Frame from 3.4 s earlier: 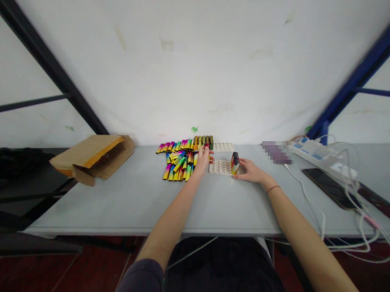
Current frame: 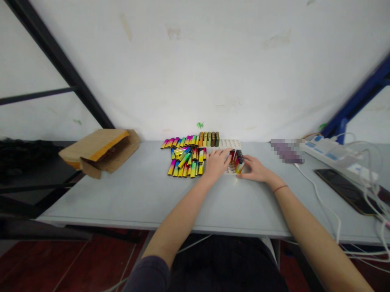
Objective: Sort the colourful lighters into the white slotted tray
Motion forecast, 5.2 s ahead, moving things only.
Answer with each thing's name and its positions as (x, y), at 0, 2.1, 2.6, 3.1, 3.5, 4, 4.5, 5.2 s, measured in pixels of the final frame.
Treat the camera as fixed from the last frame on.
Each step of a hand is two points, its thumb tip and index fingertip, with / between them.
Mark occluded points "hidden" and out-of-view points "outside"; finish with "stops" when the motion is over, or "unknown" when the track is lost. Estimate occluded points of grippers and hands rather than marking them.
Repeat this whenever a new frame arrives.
pale metallic gold lighter: hidden (212, 155) (214, 155) (214, 157) (217, 155) (223, 155) (228, 155) (231, 159)
left hand: (230, 156)/(231, 150) (205, 143)/(211, 157) (210, 145)/(213, 156) (210, 149)/(215, 158) (216, 147)/(218, 157) (228, 155)/(229, 153) (231, 159)/(233, 153) (185, 147)/(185, 145)

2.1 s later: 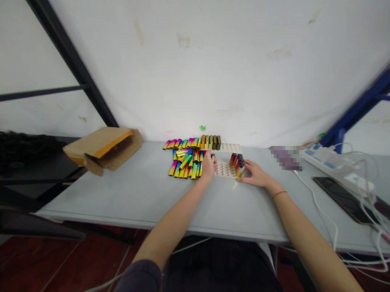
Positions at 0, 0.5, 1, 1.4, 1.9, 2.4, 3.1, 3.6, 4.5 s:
pale metallic gold lighter: (213, 157) (215, 158) (215, 159) (218, 158) (224, 159) (228, 159) (231, 163) stops
blue-gold lighter: hidden hidden hidden hidden (175, 155) (175, 155) (175, 154) (176, 153) (202, 153)
left hand: (207, 146)/(213, 159) (212, 148)/(214, 159) (212, 152)/(216, 161) (217, 150)/(219, 159) (229, 159)/(230, 157) (232, 162)/(233, 157) (187, 148)/(187, 147) (192, 153)/(189, 152) (195, 138)/(204, 152)

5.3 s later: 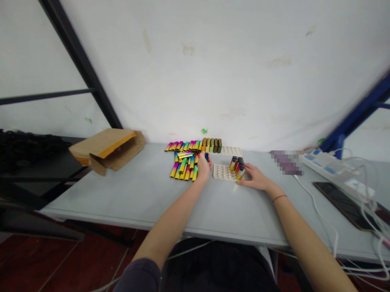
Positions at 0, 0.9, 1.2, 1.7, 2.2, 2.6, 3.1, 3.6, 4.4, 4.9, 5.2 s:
blue-gold lighter: (207, 158) (218, 158) (230, 164) (234, 167) stops
green-gold lighter: (183, 165) (183, 165) (183, 165) (183, 165) (183, 165) (183, 165) (183, 164) (182, 150) (192, 154) stops
left hand: (203, 149)/(208, 159) (224, 156)/(224, 156) (234, 167)/(235, 163) (235, 169)/(237, 162) (230, 167)/(235, 161) (220, 161)/(226, 154) (187, 162)/(183, 164) (187, 151)/(187, 153) (190, 142)/(193, 152) (188, 142)/(193, 153) (191, 144)/(194, 153)

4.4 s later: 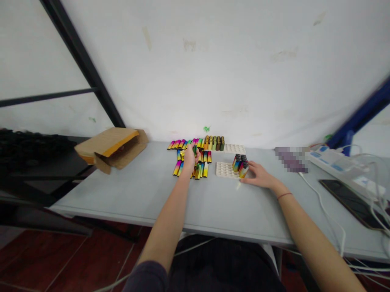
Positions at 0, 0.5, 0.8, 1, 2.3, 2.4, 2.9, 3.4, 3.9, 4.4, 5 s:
green-gold lighter: (194, 152) (194, 151) (196, 152) (201, 154) (237, 167) stops
silver-gold lighter: (205, 170) (205, 170) (205, 170) (205, 170) (205, 170) (205, 170) (209, 168) (212, 166) (213, 156) (209, 160) (211, 155)

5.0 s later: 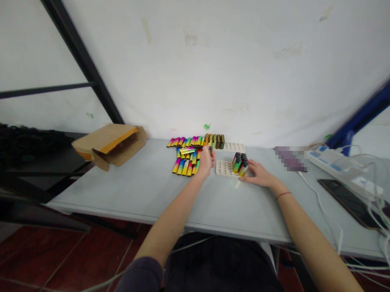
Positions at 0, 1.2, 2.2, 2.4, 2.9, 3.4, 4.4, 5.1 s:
silver-gold lighter: (211, 152) (233, 160) (236, 168) stops
green-gold lighter: (198, 168) (198, 168) (198, 168) (198, 168) (198, 166) (199, 165) (206, 150) (208, 152)
left hand: (208, 143)/(210, 153) (239, 161)/(238, 160) (227, 159)/(227, 158) (205, 157)/(200, 162) (201, 167)/(193, 167) (200, 166)/(195, 166) (208, 146)/(204, 148) (209, 137)/(211, 151)

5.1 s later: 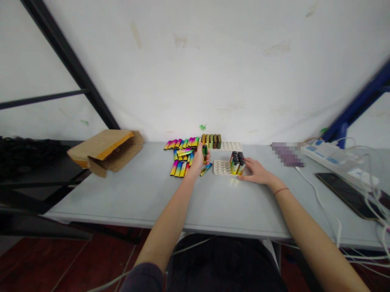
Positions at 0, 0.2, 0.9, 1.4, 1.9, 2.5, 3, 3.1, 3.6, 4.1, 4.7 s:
green-gold lighter: (205, 152) (207, 153) (205, 153) (206, 154) (215, 155) (225, 156) stops
blue-gold lighter: (206, 170) (206, 170) (206, 170) hidden hidden hidden hidden hidden (209, 167) (212, 162) (210, 153)
left hand: (205, 138)/(208, 152) (205, 140)/(209, 153) (201, 145)/(205, 154) (202, 145)/(207, 156) unknown

